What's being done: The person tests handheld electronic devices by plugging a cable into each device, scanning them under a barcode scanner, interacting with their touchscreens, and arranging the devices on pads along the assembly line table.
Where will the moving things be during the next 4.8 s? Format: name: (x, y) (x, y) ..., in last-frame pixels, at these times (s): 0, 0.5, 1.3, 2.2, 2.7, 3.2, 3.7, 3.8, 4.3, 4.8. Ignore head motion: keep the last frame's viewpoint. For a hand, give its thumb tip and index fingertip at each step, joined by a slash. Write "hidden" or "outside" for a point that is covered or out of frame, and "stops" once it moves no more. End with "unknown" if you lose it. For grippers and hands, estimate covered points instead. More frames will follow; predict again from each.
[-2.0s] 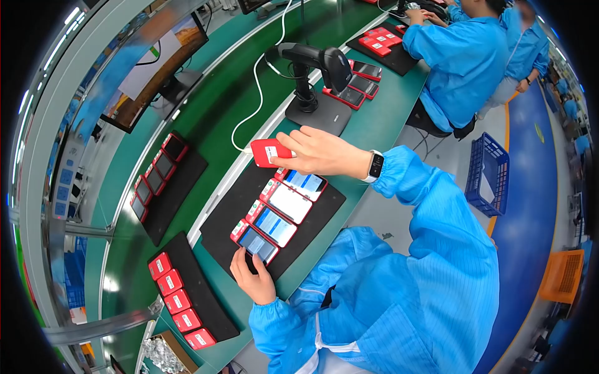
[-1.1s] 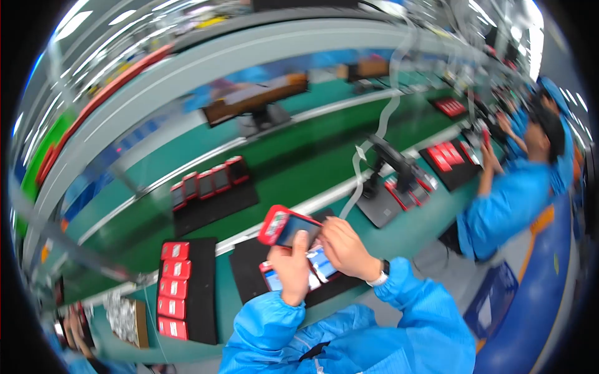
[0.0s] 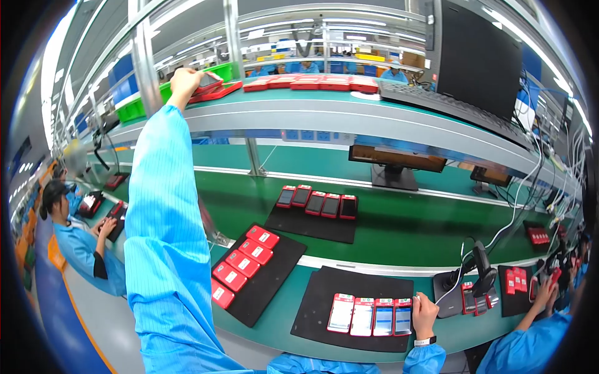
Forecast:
red handheld device: (206, 82) (219, 85) hidden hidden hidden hidden hidden hidden hidden hidden
black pad: (356, 309) (356, 309) (356, 309) (360, 311) (358, 305) (383, 250) (392, 231) (378, 230) stops
red handheld device: (341, 313) (341, 313) (341, 313) (343, 312) (337, 309) (363, 250) (375, 228) (360, 228) stops
red handheld device: (362, 316) (362, 316) (362, 316) (363, 314) (358, 311) (380, 252) (390, 229) (387, 229) (374, 229) (374, 229)
red handheld device: (383, 317) (383, 317) (383, 317) (383, 314) (377, 310) (397, 252) (402, 226) (390, 229) stops
red handheld device: (402, 316) (402, 316) (402, 316) (403, 306) (397, 306) (414, 249) (406, 232) stops

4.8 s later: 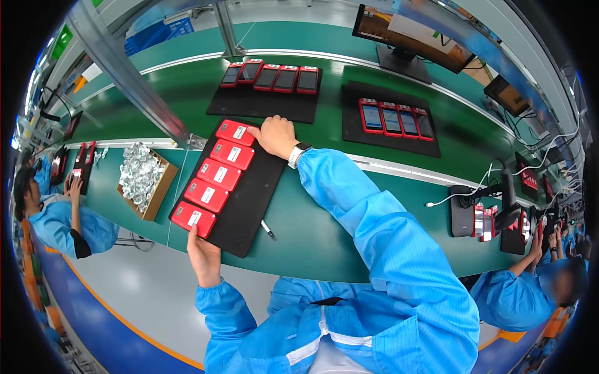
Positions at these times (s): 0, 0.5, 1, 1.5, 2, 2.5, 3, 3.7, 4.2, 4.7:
black pad: (232, 185) (231, 193) (305, 210) (363, 242) (344, 221) (341, 213) stops
red handheld device: (236, 133) (241, 138) (357, 160) (416, 232) (395, 205) (390, 201) (395, 202) (437, 232) (430, 230) (391, 195)
red handheld device: (231, 154) (233, 160) (336, 184) (396, 240) (382, 211) (390, 208) stops
red handheld device: (219, 174) (216, 177) (304, 191) (370, 234) (352, 207) (351, 202) stops
red handheld device: (207, 194) (199, 194) (271, 199) (344, 229) (325, 203) stops
red handheld device: (193, 218) (180, 214) (238, 213) (316, 226) (301, 203) stops
white cable: (468, 194) (468, 194) (468, 194) (468, 194) (468, 194) (468, 192) (478, 146) (479, 185) (485, 195) (481, 194)
black and white marker pen: (267, 229) (267, 229) (267, 229) (267, 229) (270, 196) (257, 196) (254, 204) stops
left hand: (191, 224)/(200, 216) (185, 224)/(181, 218) (245, 232)/(234, 218) (313, 241)/(306, 230) (259, 208)/(257, 199) (265, 203)/(261, 191) (398, 225)/(414, 187) (451, 279)/(470, 230) (452, 266)/(440, 192) (385, 180)/(416, 169)
right hand: (250, 131)/(269, 128) (249, 136)/(269, 121) (369, 175)/(377, 170) (419, 246)/(422, 250) (406, 220)/(413, 223) (442, 212)/(443, 202) (444, 158)/(446, 152) (457, 253)/(465, 241) (444, 249)/(458, 241) (431, 245)/(439, 240)

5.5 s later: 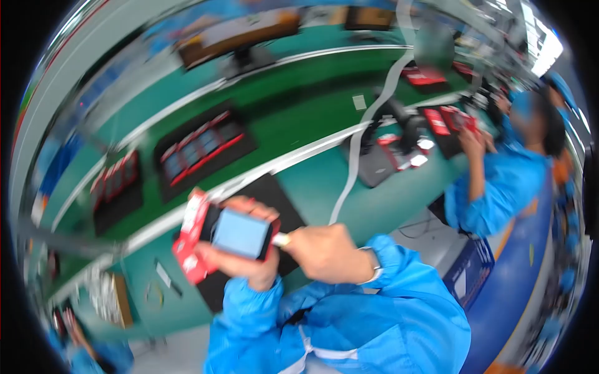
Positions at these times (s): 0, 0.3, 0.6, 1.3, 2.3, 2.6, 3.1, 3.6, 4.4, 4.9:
red handheld device: (229, 229) (248, 235) (355, 263) (389, 202) (395, 186) (372, 221) (345, 239) (295, 237) (275, 202) (278, 195)
white cable: (356, 154) (363, 132) (339, 114) (298, 116) (328, 109) (310, 111) (327, 128) (384, 141) (369, 147) (366, 142)
left hand: (188, 256)/(205, 192) (232, 284)/(240, 184) (353, 296)/(360, 218) (339, 178)/(334, 164) (356, 156)/(359, 147) (328, 187)/(335, 171) (333, 245)/(345, 218) (310, 234)/(302, 217) (286, 224)/(264, 198) (271, 240)/(250, 190)
right hand: (287, 249)/(285, 242) (306, 250)/(309, 234) (387, 294)/(380, 237) (387, 223)/(391, 209) (390, 199)/(397, 189) (373, 240)/(376, 220) (339, 255)/(344, 231) (322, 245)/(327, 222) (303, 228)/(309, 221) (301, 222)/(309, 218)

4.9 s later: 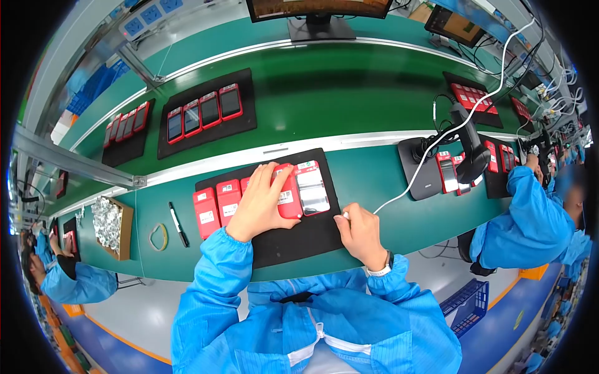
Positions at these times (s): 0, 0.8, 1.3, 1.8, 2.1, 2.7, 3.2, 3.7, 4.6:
red handheld device: (286, 192) (305, 192) (285, 184) (282, 191) (296, 197) (423, 272) (444, 204) (444, 201) (294, 218)
white cable: (426, 154) (429, 149) (421, 154) (427, 157) (427, 162) (446, 153) (413, 104) (413, 104) (422, 143)
left hand: (297, 223)/(291, 165) (267, 176)/(314, 161) (235, 176)/(278, 141) (231, 193)/(273, 142) (238, 215)/(314, 155) (394, 296)/(449, 244) (410, 161)/(409, 160) (414, 165)/(418, 161) (297, 211)/(294, 189)
right hand: (335, 215)/(344, 213) (336, 213)/(343, 206) (317, 227)/(331, 217) (319, 227)/(335, 227) (323, 232)/(340, 226) (400, 287)/(407, 267) (429, 220)/(440, 208) (431, 217)/(441, 205) (327, 233)/(333, 214)

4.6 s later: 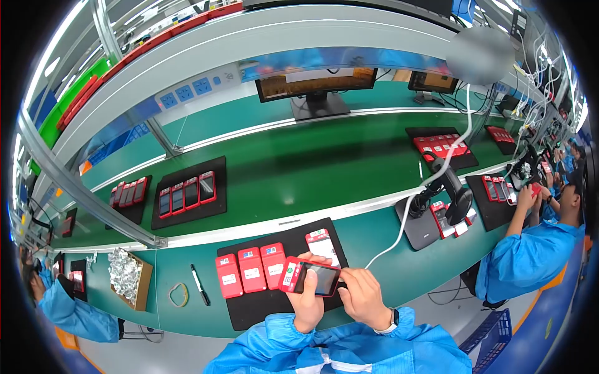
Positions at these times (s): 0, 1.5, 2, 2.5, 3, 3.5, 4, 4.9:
red handheld device: (310, 278) (305, 255) stops
red handheld device: (274, 266) (270, 259) (281, 277) (291, 262) (307, 249) (309, 250) (409, 299) (443, 250)
white cable: (410, 201) (413, 209) (414, 211) (411, 208) (411, 213) (413, 218) (402, 216) (389, 167)
left hand: (312, 271)/(308, 254) (288, 267)/(281, 245) (292, 286)/(288, 264) (264, 254)/(279, 227) (270, 233)/(304, 217) (267, 247)/(306, 218) (363, 352)/(412, 247) (401, 211)/(401, 208)
right hand: (339, 288)/(343, 272) (339, 300)/(345, 276) (338, 292)/(344, 273) (341, 282)/(340, 270) (338, 284)/(344, 279) (342, 281)/(349, 278) (448, 303)/(425, 271) (433, 264)/(439, 250)

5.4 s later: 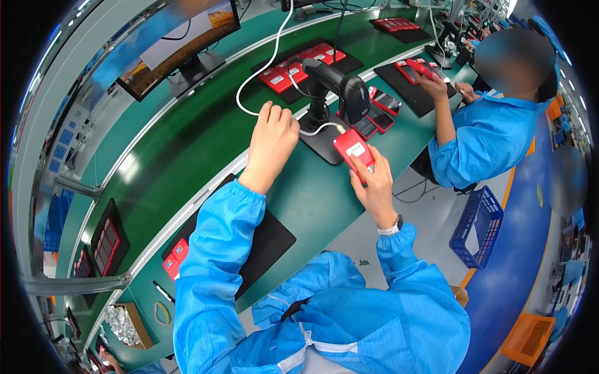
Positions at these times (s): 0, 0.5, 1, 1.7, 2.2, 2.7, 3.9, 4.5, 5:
red handheld device: (356, 154) (272, 223) (203, 225) (217, 238) (313, 230) (347, 151) (288, 239) (262, 263) (219, 263)
white cable: (240, 93) (236, 121) (273, 124) (277, 123) (271, 141) (250, 94) (231, 129) (239, 142) (280, 155)
left hand: (289, 137)/(294, 121) (272, 225)/(262, 190) (197, 221)/(205, 198) (232, 248)/(218, 210) (298, 227)/(323, 198) (288, 135)/(287, 133) (283, 250)/(290, 223) (272, 266)/(249, 230) (201, 262)/(208, 238)
right hand: (354, 174)/(352, 158) (291, 233)/(291, 198) (244, 233)/(237, 220) (253, 234)/(246, 217) (315, 249)/(303, 231) (346, 169)/(348, 154) (291, 255)/(285, 243) (269, 261)/(264, 233) (254, 261)/(248, 250)

